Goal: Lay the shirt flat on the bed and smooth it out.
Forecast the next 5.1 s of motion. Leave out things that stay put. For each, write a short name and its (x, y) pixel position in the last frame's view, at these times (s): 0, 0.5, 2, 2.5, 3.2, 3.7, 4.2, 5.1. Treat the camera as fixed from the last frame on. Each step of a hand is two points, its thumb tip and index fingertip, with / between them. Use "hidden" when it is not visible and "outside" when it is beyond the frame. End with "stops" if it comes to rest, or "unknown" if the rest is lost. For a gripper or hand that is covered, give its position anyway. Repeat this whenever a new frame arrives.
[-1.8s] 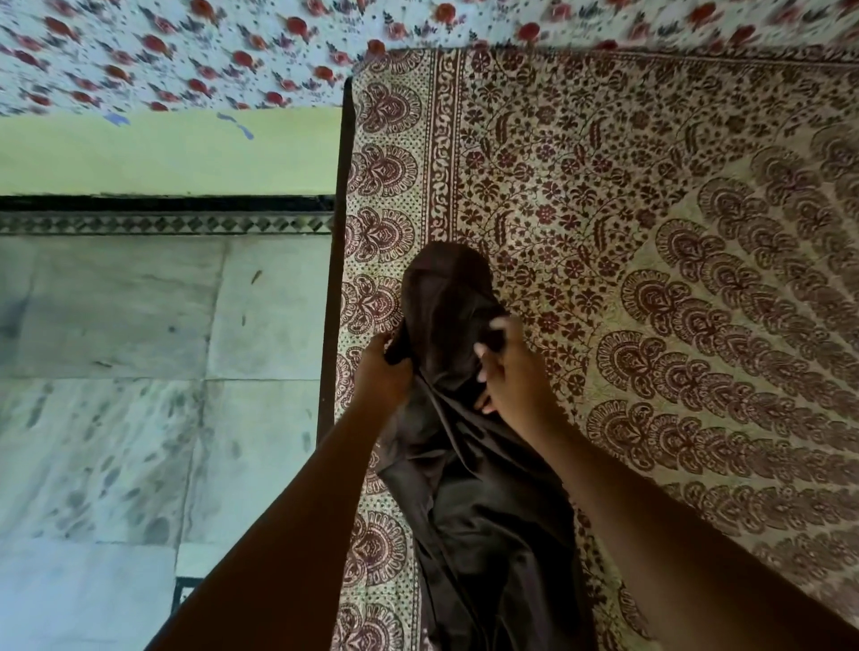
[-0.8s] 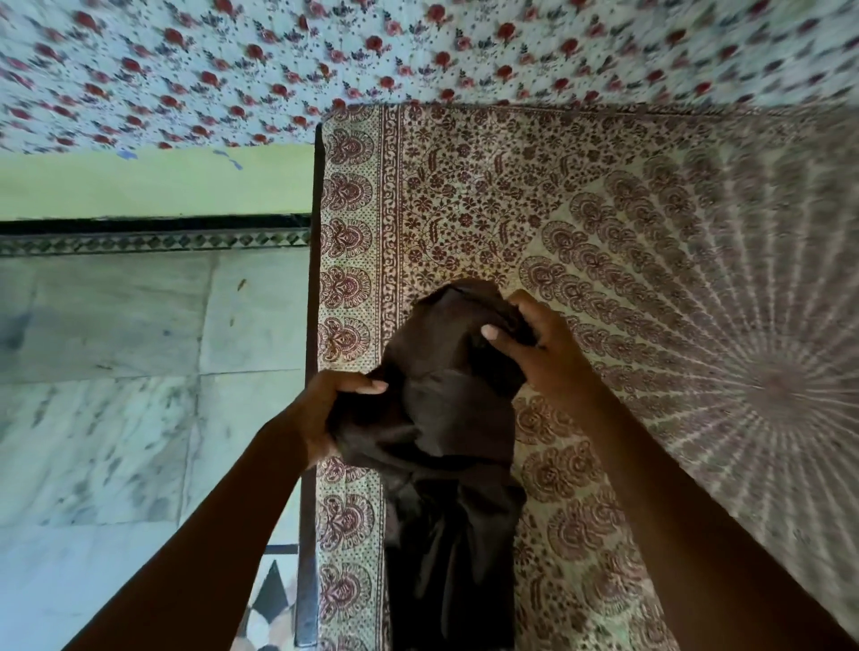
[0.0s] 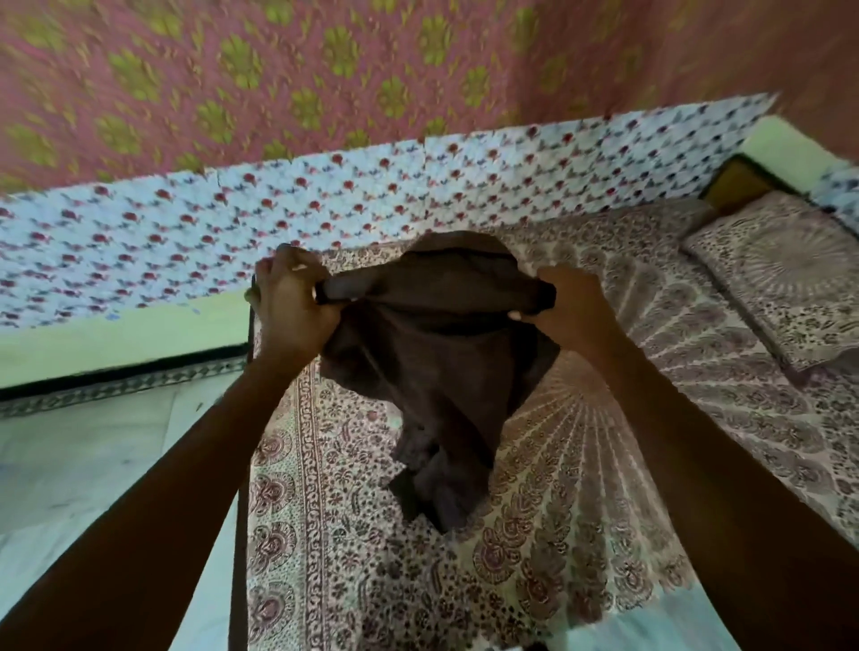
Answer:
dark brown long-sleeved shirt: (440, 362) (570, 382) (642, 420) (585, 371) (533, 380) (542, 394) (540, 401) (558, 424)
left hand: (339, 299)/(330, 292) (428, 263)/(421, 246) (514, 323)/(511, 312) (488, 320)/(498, 309) (507, 352)/(493, 336) (533, 389)/(517, 368) (567, 459)/(546, 432) (547, 536)/(531, 505)
right hand: (512, 315)/(533, 304) (689, 378)/(666, 319) (750, 299)/(759, 301) (627, 294)/(619, 287) (540, 350)/(538, 335) (553, 387)/(549, 365) (589, 433)/(584, 407) (676, 491)/(688, 505)

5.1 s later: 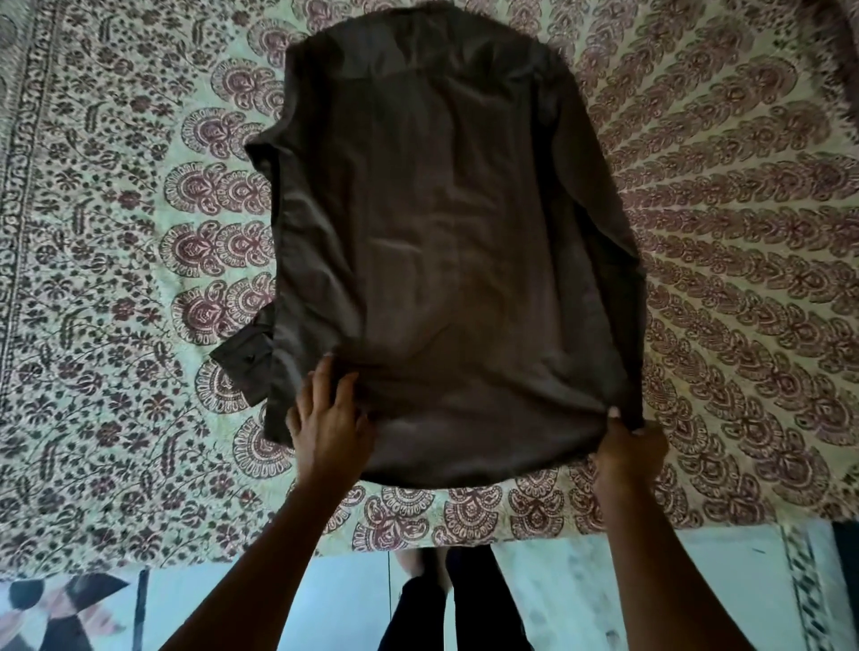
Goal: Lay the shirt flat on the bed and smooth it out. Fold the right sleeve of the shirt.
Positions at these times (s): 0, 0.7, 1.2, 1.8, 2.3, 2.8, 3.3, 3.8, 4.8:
dark brown long-sleeved shirt: (443, 262) (444, 260) (441, 270) (443, 262) (446, 260) (450, 232) (474, 219) (454, 211) (552, 107)
left hand: (364, 428)/(354, 379) (307, 408)/(275, 404) (350, 393)/(340, 356) (454, 444)/(455, 376) (486, 441)/(498, 415) (560, 291)/(551, 252) (598, 232)/(582, 207) (607, 230)/(580, 216) (706, 130)/(677, 98)
right hand: (602, 399)/(615, 421) (560, 416)/(593, 423) (552, 421)/(588, 412) (510, 428)/(526, 390) (568, 386)/(576, 374) (678, 261)/(671, 252) (661, 253)/(654, 243) (675, 223)/(679, 222) (842, 137)/(852, 111)

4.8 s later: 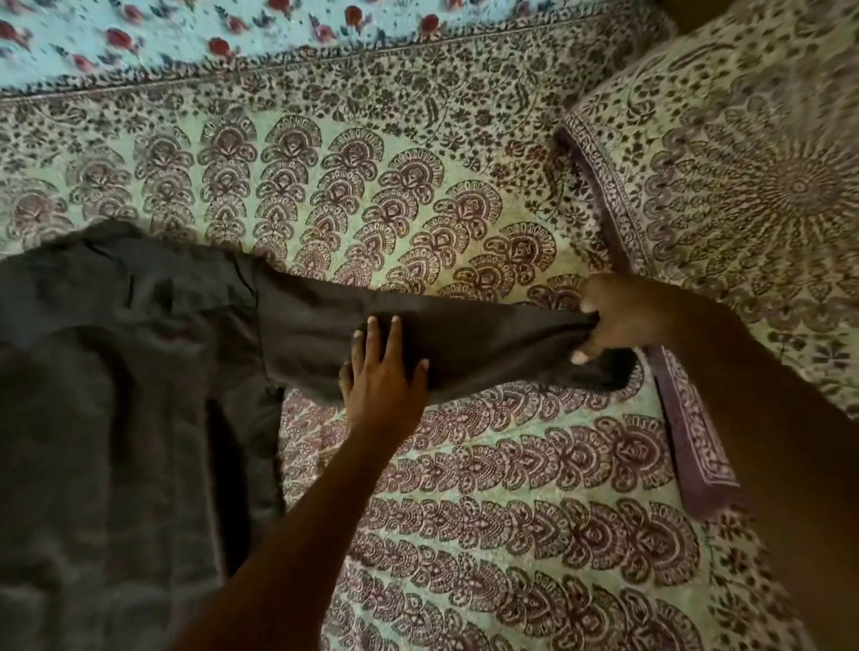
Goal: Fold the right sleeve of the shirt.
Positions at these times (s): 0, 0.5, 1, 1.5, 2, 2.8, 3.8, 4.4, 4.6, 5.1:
dark brown long-sleeved shirt: (114, 450) (195, 433) (168, 447) (128, 431) (105, 431) (129, 418) (268, 398) (188, 448) (89, 477) (61, 543)
left hand: (426, 357)/(393, 314) (467, 333)/(439, 298) (457, 342)/(444, 306) (397, 302)/(401, 282) (325, 327)/(321, 306) (358, 351)/(334, 310) (536, 374)/(538, 328) (463, 373)/(446, 333) (354, 374)/(330, 344) (272, 417)/(252, 380)
right hand: (576, 364)/(586, 326) (584, 308)/(604, 275) (527, 356)/(528, 321) (494, 344)/(506, 320) (460, 345)/(499, 320) (446, 352)/(472, 306) (581, 374)/(600, 338) (514, 358)/(536, 326) (397, 358)/(408, 315) (346, 356)/(367, 312)

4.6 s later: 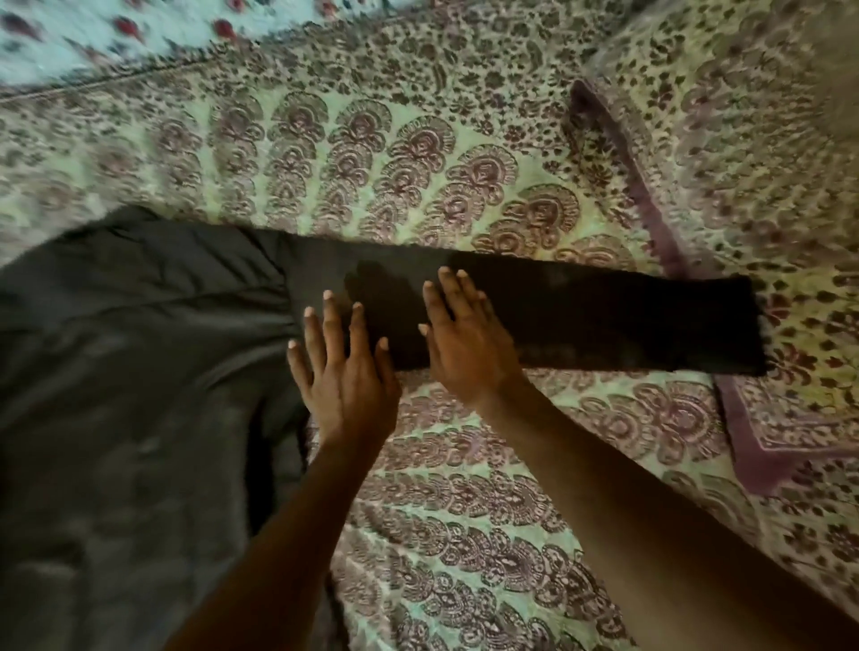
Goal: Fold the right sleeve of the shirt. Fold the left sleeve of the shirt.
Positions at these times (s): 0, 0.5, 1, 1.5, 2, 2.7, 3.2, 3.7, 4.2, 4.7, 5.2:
dark brown long-sleeved shirt: (114, 443) (93, 515) (92, 529) (89, 547) (84, 561) (83, 618) outside outside (97, 606) (57, 636) (58, 641)
left hand: (378, 344)/(352, 314) (296, 389)/(275, 354) (252, 442)/(236, 395) (262, 519)/(238, 454) (262, 525)/(247, 467) outside/(253, 592) outside outside (198, 636)/(185, 570) outside/(197, 635) outside
right hand: (422, 324)/(432, 281) (369, 326)/(389, 281) (294, 353)/(305, 308) (294, 448)/(309, 429) (303, 475)/(335, 466) (319, 624)/(352, 614) outside outside (225, 523)/(263, 465) outside (240, 613)/(277, 544)

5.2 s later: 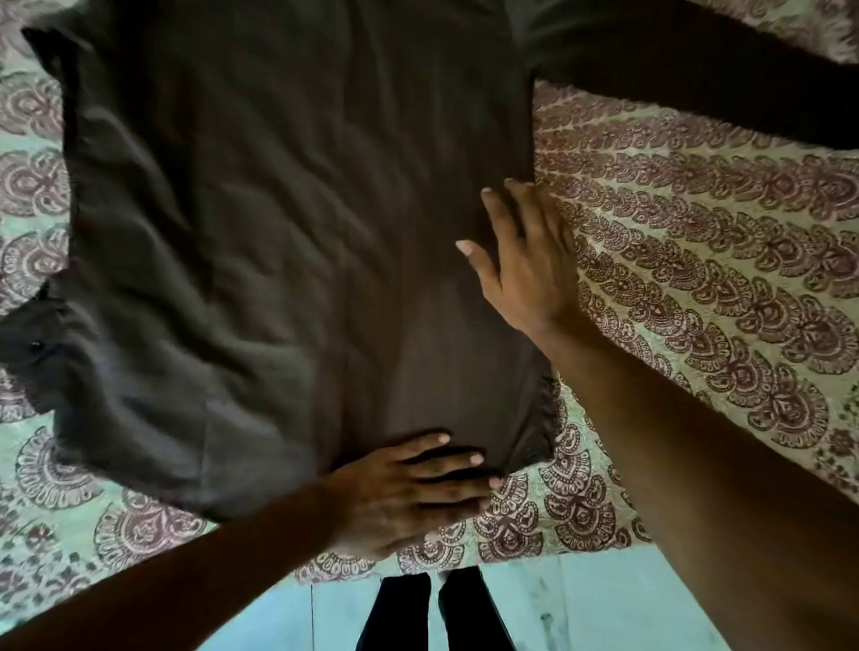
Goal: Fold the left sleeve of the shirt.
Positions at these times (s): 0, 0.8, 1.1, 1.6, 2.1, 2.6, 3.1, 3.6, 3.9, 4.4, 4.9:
dark brown long-sleeved shirt: (302, 221) (307, 225) (317, 244) (346, 201) (340, 186) (324, 209) (293, 202) (293, 189) (297, 199) (300, 236) (292, 254)
left hand: (437, 520)/(485, 488) (412, 382)/(438, 337) (395, 182)/(385, 121) (382, 97)/(361, 46) (376, 102)/(357, 47) (391, 126)/(367, 64) (367, 381)/(384, 308) (357, 342)/(371, 279) (329, 476)/(361, 411) (339, 528)/(368, 452) (279, 494)/(303, 469)
right hand: (469, 238)/(496, 198) (464, 211)/(476, 154) (468, 222)/(477, 166) (427, 82)/(425, 37) (428, 65)/(427, 4) (433, 161)/(460, 116) (430, 230)/(467, 199) (436, 308)/(485, 272) (432, 414)/(472, 375) (415, 404)/(444, 362) (378, 538)/(383, 490)

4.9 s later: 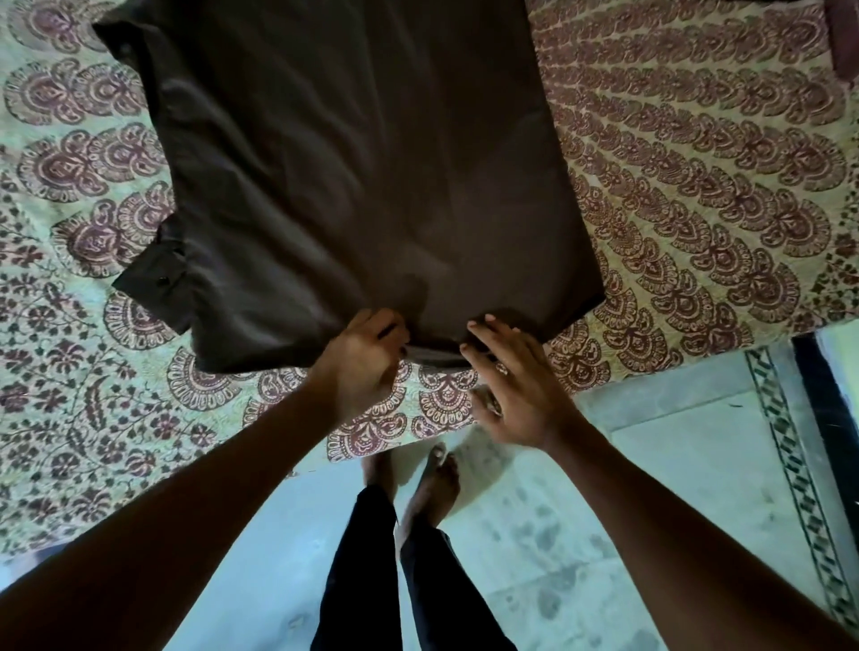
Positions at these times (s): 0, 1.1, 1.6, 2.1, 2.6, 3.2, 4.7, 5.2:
dark brown long-sleeved shirt: (362, 154) (370, 175) (373, 182) (366, 173) (361, 174) (356, 163) (305, 132) (250, 77)
left hand: (385, 367)/(400, 343) (398, 353)/(403, 338) (403, 395)/(401, 387) (423, 347)/(422, 294) (448, 334)/(448, 283) (353, 333)/(336, 289) (153, 290)/(114, 253) outside
right hand: (474, 388)/(469, 350) (450, 309)/(454, 318) (456, 391)/(446, 372) (451, 342)/(466, 294) (491, 291)/(508, 247) (437, 300)/(459, 243) (221, 337)/(242, 278) (108, 168)/(108, 193)

